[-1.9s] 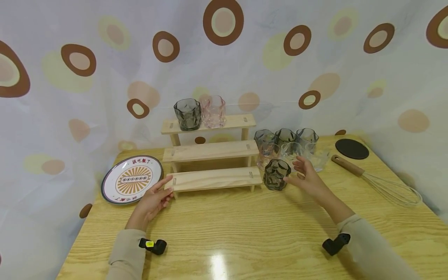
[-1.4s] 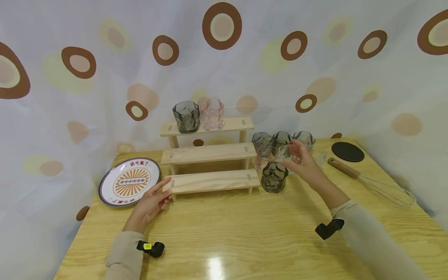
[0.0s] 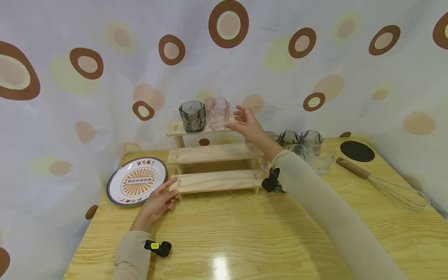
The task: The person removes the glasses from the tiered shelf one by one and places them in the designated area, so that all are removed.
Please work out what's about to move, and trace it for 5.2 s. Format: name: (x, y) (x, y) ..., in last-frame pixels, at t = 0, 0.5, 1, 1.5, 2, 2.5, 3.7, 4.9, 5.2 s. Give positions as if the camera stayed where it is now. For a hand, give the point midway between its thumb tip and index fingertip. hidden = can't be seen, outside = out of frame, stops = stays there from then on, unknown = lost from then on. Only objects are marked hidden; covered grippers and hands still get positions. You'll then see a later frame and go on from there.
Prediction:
pink faceted glass: (218, 114) (218, 114) (217, 114) (222, 115) (233, 119) (247, 128) (311, 157) (310, 178) (309, 178)
right hand: (236, 115) (228, 109) (223, 106) (227, 108) (238, 112) (253, 119) (314, 147) (313, 170) (311, 169)

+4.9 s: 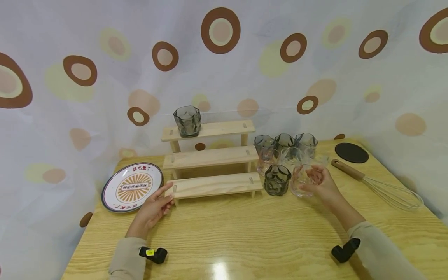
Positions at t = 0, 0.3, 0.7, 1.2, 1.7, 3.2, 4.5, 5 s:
right hand: (307, 172) (306, 172) (306, 171) (307, 171) (314, 169) (250, 131) (200, 117) (196, 114)

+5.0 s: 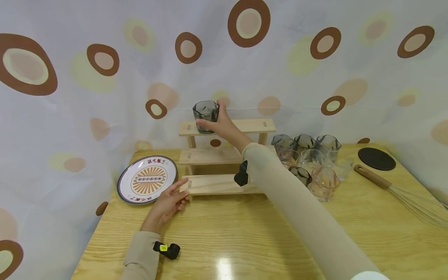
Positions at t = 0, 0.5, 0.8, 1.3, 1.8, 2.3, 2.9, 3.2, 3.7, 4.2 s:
dark gray faceted glass: (206, 117) (208, 118) (216, 121) (239, 130) (284, 146) (330, 157) (366, 177) (363, 183) (356, 187) (351, 188)
right hand: (215, 110) (215, 111) (223, 114) (246, 124) (289, 140) (334, 151) (373, 169) (369, 174) (360, 178) (356, 178)

